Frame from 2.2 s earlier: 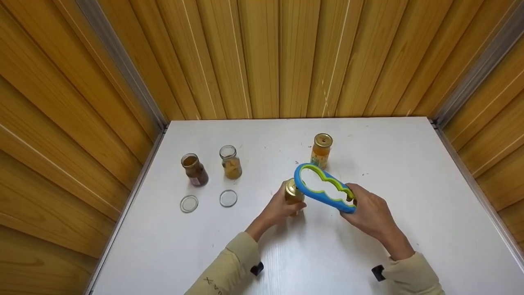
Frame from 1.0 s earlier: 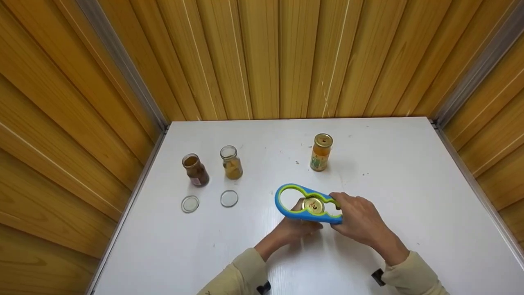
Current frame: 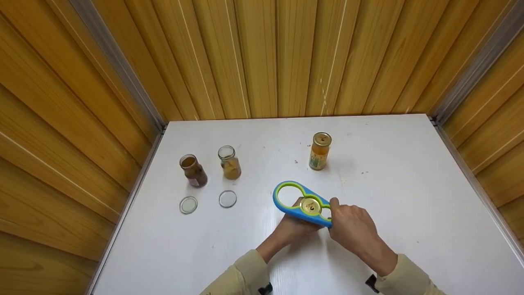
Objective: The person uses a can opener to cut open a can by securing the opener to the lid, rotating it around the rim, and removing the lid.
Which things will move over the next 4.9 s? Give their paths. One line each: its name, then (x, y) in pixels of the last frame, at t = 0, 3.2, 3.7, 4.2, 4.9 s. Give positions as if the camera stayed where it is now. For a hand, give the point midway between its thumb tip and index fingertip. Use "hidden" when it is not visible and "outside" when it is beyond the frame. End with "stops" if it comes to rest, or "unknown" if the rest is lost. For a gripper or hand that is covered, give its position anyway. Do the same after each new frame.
blue and green jar opener: (304, 204) (322, 225) (348, 210) (360, 204) (365, 201)
glass jar of orange fruit: (308, 217) hidden (294, 261) (283, 255) (280, 236)
gold metal jar lid: (310, 206) (329, 224) (353, 212) (365, 207) (369, 204)
right hand: (337, 218) (346, 228) (369, 221) (380, 218) (385, 216)

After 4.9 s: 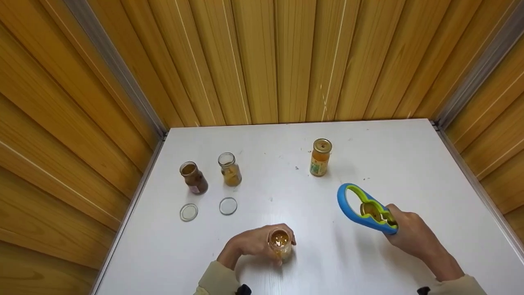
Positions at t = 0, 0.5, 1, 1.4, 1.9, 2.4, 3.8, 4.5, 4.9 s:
blue and green jar opener: (367, 209) (370, 208) (373, 207) (374, 207) (375, 207) (374, 207) (380, 207) (379, 205) (374, 205)
glass jar of orange fruit: (280, 245) (277, 218) (274, 198) (272, 185) (270, 173) (270, 164) (271, 156) (271, 161) (269, 162)
gold metal jar lid: (371, 211) (375, 211) (377, 210) (378, 210) (379, 210) (378, 209) (384, 208) (383, 208) (378, 207)
left hand: (292, 255) (290, 224) (283, 200) (278, 187) (276, 176) (277, 167) (277, 159) (271, 169) (272, 175)
right hand: (387, 224) (391, 223) (394, 224) (394, 223) (395, 224) (395, 224) (401, 225) (401, 225) (397, 224)

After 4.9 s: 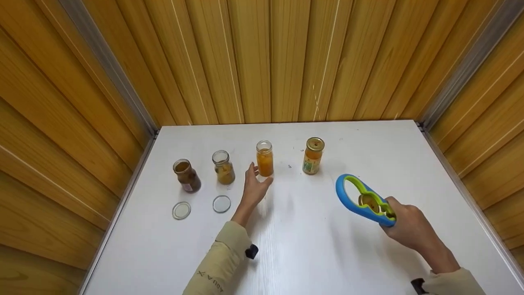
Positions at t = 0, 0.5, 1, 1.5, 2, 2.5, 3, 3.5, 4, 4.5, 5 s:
blue and green jar opener: (365, 201) (354, 199) (340, 200) (327, 205) (315, 212) (306, 221) (303, 227) (299, 232) stops
gold metal jar lid: (369, 202) (358, 201) (346, 203) (332, 207) (320, 214) (312, 222) (308, 227) (306, 232) (305, 233) (305, 234) (300, 232)
left hand: (266, 173) (276, 182) (283, 191) (294, 201) (302, 212) (305, 219) (306, 225) (308, 228) stops
right hand: (387, 218) (375, 217) (363, 217) (350, 219) (339, 224) (331, 231) (327, 236) (324, 240) (324, 241) (321, 241) (320, 238)

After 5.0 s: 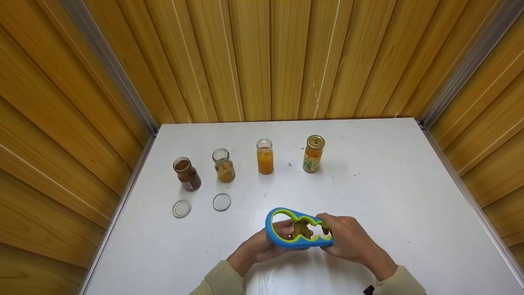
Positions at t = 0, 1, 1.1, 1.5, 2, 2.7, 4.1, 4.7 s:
blue and green jar opener: (299, 229) (306, 224) (309, 222) (320, 217) (334, 211) (350, 210) (361, 210) (364, 211)
gold metal jar lid: (300, 230) (287, 232) (283, 233) (277, 226) (269, 211) (264, 192) (269, 195) (268, 196)
left hand: (307, 228) (294, 230) (292, 229) (283, 221) (273, 207) (273, 191) (276, 197) (275, 198)
right hand: (320, 235) (328, 231) (330, 231) (341, 227) (355, 223) (372, 224) (383, 225) (385, 227)

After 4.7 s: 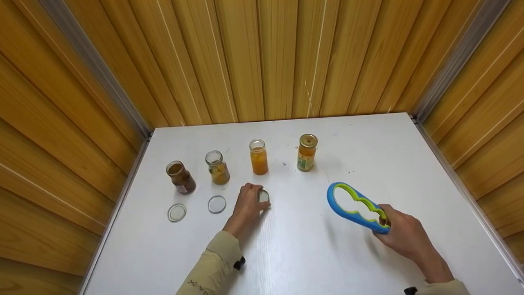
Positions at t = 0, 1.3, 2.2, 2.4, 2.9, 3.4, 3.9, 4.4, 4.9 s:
blue and green jar opener: (359, 208) (365, 202) (373, 192) (374, 191) (374, 191) (374, 192) (374, 191) (372, 190) (365, 187)
glass jar of orange fruit with green label: (306, 154) (306, 154) (306, 154) (306, 154) (306, 154) (306, 153) (307, 152) (306, 157) (307, 170)
gold metal jar lid: (309, 140) (309, 140) (309, 140) (309, 140) (309, 140) (308, 141) (308, 141) (308, 147) (309, 160)
left hand: (270, 198) (284, 181) (298, 161) (300, 158) (304, 154) (309, 152) (314, 149) (314, 156) (316, 169)
right hand: (380, 223) (388, 216) (396, 208) (398, 208) (397, 208) (397, 208) (396, 208) (393, 206) (387, 204)

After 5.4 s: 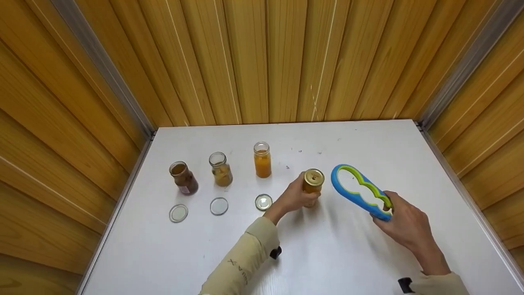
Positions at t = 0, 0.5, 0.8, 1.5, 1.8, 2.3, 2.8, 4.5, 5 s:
blue and green jar opener: (361, 192) (345, 195) (333, 198) (318, 208) (316, 208) (313, 208) (311, 207) (307, 249) (304, 262)
glass jar of orange fruit with green label: (312, 188) (312, 203) (315, 210) (317, 222) (317, 223) (317, 222) (314, 221) (312, 257) (309, 266)
gold metal jar lid: (314, 177) (313, 194) (317, 199) (320, 211) (320, 210) (320, 210) (318, 211) (316, 246) (313, 257)
left hand: (322, 187) (324, 202) (326, 211) (330, 219) (330, 219) (331, 218) (330, 219) (322, 256) (314, 271)
right hand: (384, 208) (368, 210) (357, 212) (342, 219) (343, 220) (344, 220) (345, 226) (342, 244) (335, 250)

